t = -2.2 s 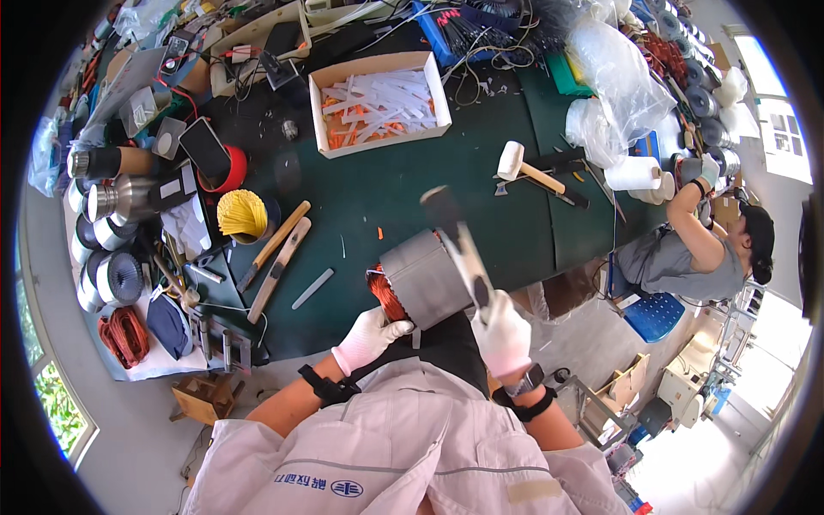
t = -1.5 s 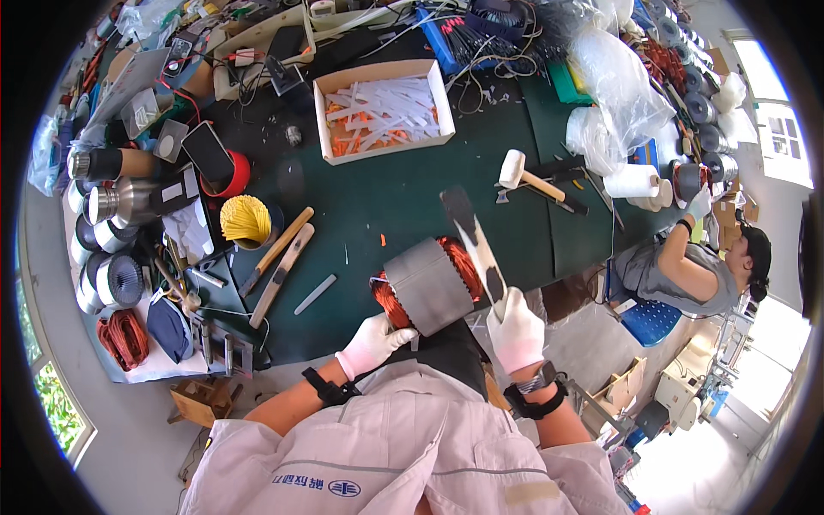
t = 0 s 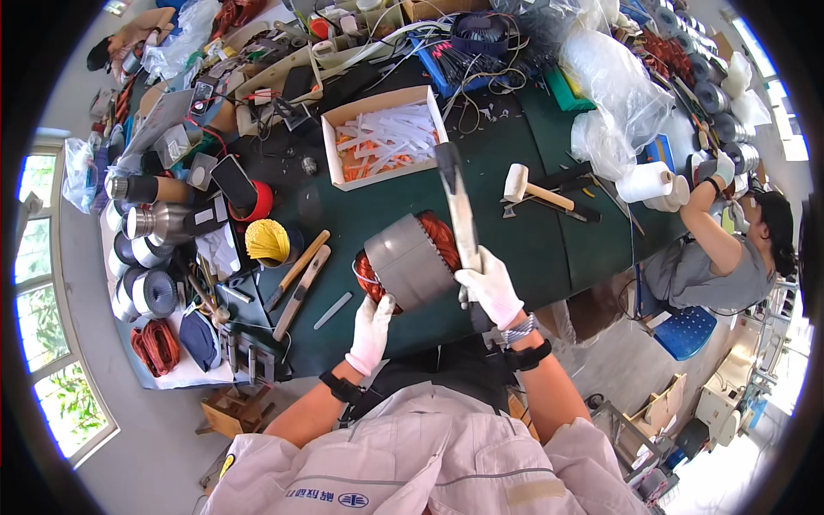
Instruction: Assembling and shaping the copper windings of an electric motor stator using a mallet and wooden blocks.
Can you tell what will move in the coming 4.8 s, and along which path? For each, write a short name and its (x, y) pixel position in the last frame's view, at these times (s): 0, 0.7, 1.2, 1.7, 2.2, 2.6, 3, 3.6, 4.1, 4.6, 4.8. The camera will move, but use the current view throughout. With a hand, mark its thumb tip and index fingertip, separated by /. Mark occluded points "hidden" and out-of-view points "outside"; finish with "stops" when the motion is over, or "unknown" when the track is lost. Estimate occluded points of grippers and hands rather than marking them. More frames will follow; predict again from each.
steel motor stator with copper windings: (408, 261) (421, 290) (418, 286) (410, 275) (398, 264) (420, 294) (410, 285) (393, 274) (382, 265) (372, 263) (371, 261)
wide flat wooden paddle with black-taped ends: (463, 225) (457, 246) (450, 247) (456, 236) (449, 208) (456, 235) (452, 236) (432, 239) (456, 232) (490, 228) (481, 227)
left hand: (389, 294)/(393, 291) (390, 311)/(406, 310) (381, 304)/(402, 304) (359, 280)/(387, 281) (368, 293)/(388, 296) (368, 302)/(400, 305) (356, 290)/(382, 288) (343, 282)/(362, 276) (325, 275)/(347, 268) (315, 265)/(331, 253) (311, 258)/(330, 251)
right hand: (459, 271)/(463, 261) (479, 308)/(490, 278) (477, 297)/(490, 284) (467, 291)/(478, 274) (450, 265)/(451, 254) (473, 296)/(484, 263) (471, 291)/(483, 280) (459, 283)/(469, 273) (475, 274)/(486, 264) (508, 265)/(514, 253) (500, 261)/(505, 247)

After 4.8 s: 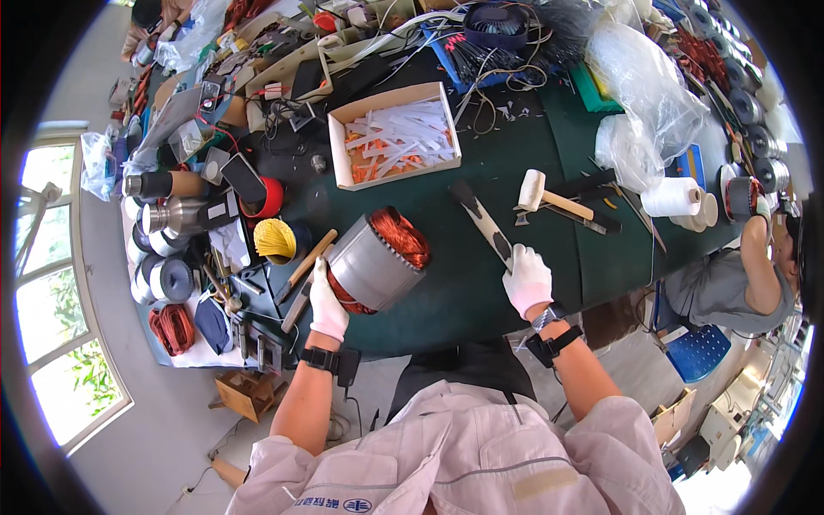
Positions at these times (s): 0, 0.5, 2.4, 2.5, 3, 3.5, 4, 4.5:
steel motor stator with copper windings: (377, 261) (365, 251) (455, 303) (450, 300) (459, 291) (482, 287) (493, 281) (469, 294)
dark blue cloth pad: (214, 326) (214, 326) (214, 326) (214, 326) (214, 326) (226, 317) (215, 326) (201, 348)
left hand: (317, 258)/(338, 249) (310, 256)/(325, 250) (326, 282)/(335, 273) (307, 332)/(315, 326) (317, 375)/(324, 371) (218, 327)/(212, 331) (214, 334)/(217, 325) (207, 360)/(200, 342)
right hand: (510, 269)/(517, 255) (413, 258)/(408, 229) (457, 342)/(456, 323) (462, 346)/(460, 330) (470, 335)/(474, 323) (494, 332)/(495, 317) (501, 327)/(510, 313) (467, 337)/(480, 325)

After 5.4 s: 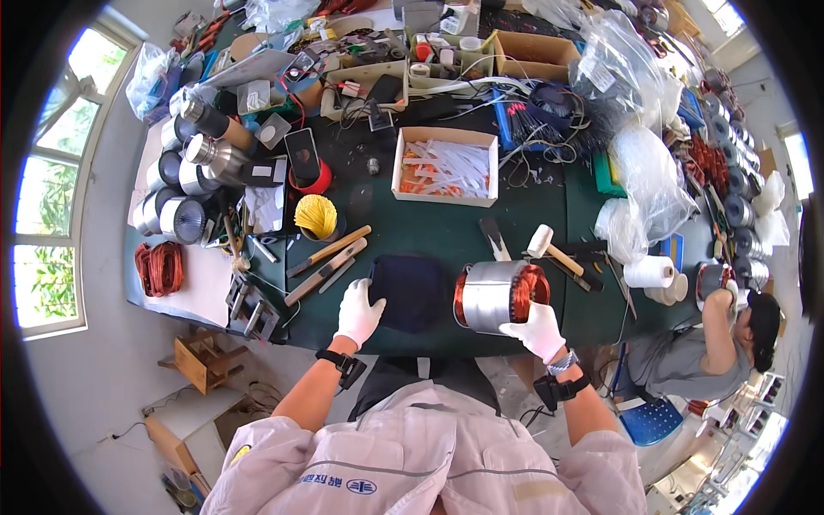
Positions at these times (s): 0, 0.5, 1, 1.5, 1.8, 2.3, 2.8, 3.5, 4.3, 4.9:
steel motor stator with copper windings: (500, 297) (489, 302) (428, 287) (435, 281) (434, 286) (430, 285) stops
wide flat wooden paddle with black-taped ends: (503, 259) (503, 259) (503, 259) (503, 259) (503, 259) (503, 259) (503, 259) (507, 270) (476, 269) (517, 281)
dark blue cloth pad: (409, 292) (397, 292) (380, 278) stops
left hand: (381, 301)/(366, 277) (384, 303)/(376, 278) (387, 309)/(384, 287) (387, 279)/(381, 260) (419, 271)/(412, 257) (417, 271)/(413, 254) (429, 328)/(442, 314) (452, 325)/(439, 312) (456, 329)/(440, 316) (448, 323)/(431, 318)
right hand: (504, 328)/(514, 316) (489, 316)/(497, 301) (416, 330)/(423, 322) (413, 322)/(421, 312) (446, 275)/(464, 252) (447, 287)/(466, 257) (447, 313)/(463, 294) (512, 315)/(531, 295) (494, 328)/(511, 310) (478, 320)/(496, 308)

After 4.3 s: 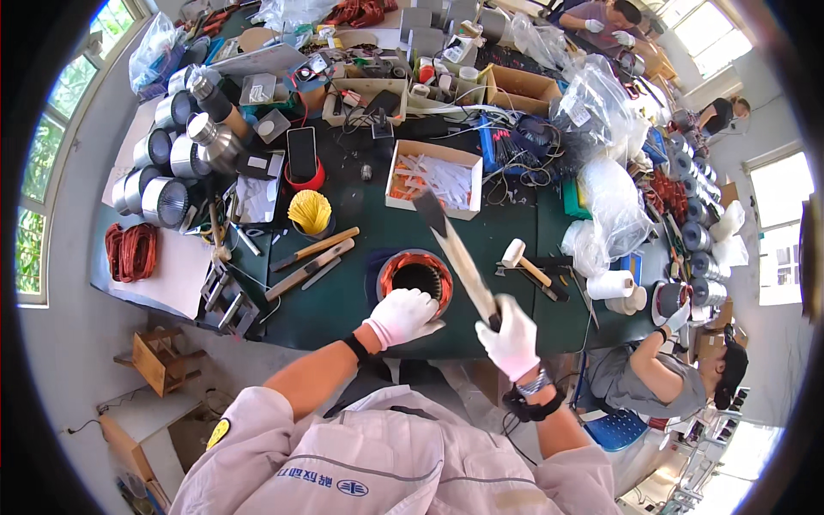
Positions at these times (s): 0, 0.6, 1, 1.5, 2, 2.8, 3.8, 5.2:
wide flat wooden paddle with black-taped ends: (463, 267) (500, 277) (518, 275) (450, 269) (467, 247) (446, 275) (483, 275) (495, 273)
worn beige mallet with wooden handle: (218, 239) (218, 239) (218, 239) (218, 239) (218, 239) (218, 239) (218, 239) (423, 327)
left hand: (439, 325)/(425, 313) (435, 318)/(418, 314) (428, 316)/(410, 316) (426, 309)/(412, 308) (429, 306)/(413, 305) (310, 309)/(313, 302) (243, 292)/(238, 284) (357, 303)/(367, 268)
right hand: (480, 320)/(495, 303) (465, 313)/(481, 301) (470, 313)/(488, 302) (466, 319)/(478, 312) (475, 306)/(486, 295) (470, 320)/(479, 312) (491, 315)/(505, 302) (451, 370)/(461, 366)

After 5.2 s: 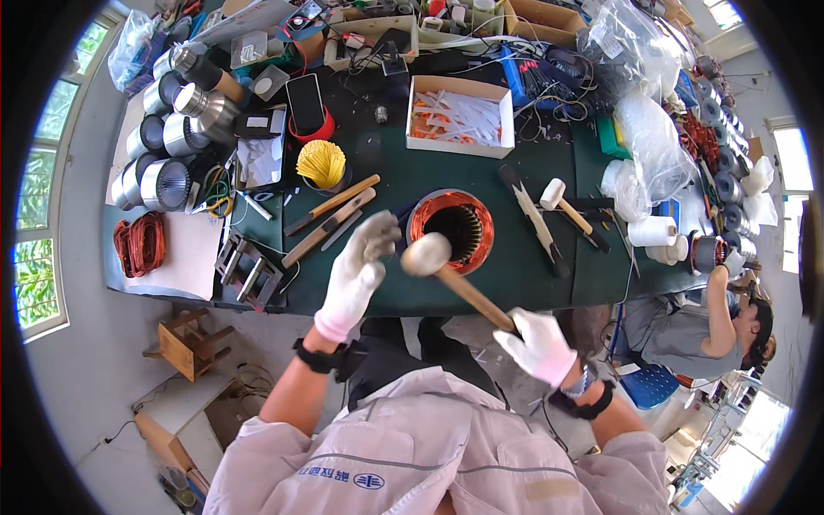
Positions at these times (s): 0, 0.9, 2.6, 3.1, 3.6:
steel motor stator with copper windings: (448, 232) (445, 242) (439, 241) (429, 239) (439, 240)
worn beige mallet with wooden handle: (456, 281) (457, 279) (467, 297) (643, 159) (463, 305)
left hand: (384, 265)/(391, 222) (382, 205)/(409, 190) (390, 209)/(409, 195) (380, 223)/(396, 206) (389, 212)/(407, 197)
right hand: (496, 332)/(506, 327) (513, 314)/(512, 323) (512, 339)/(530, 337) (603, 270)/(593, 278) (504, 348)/(512, 346)

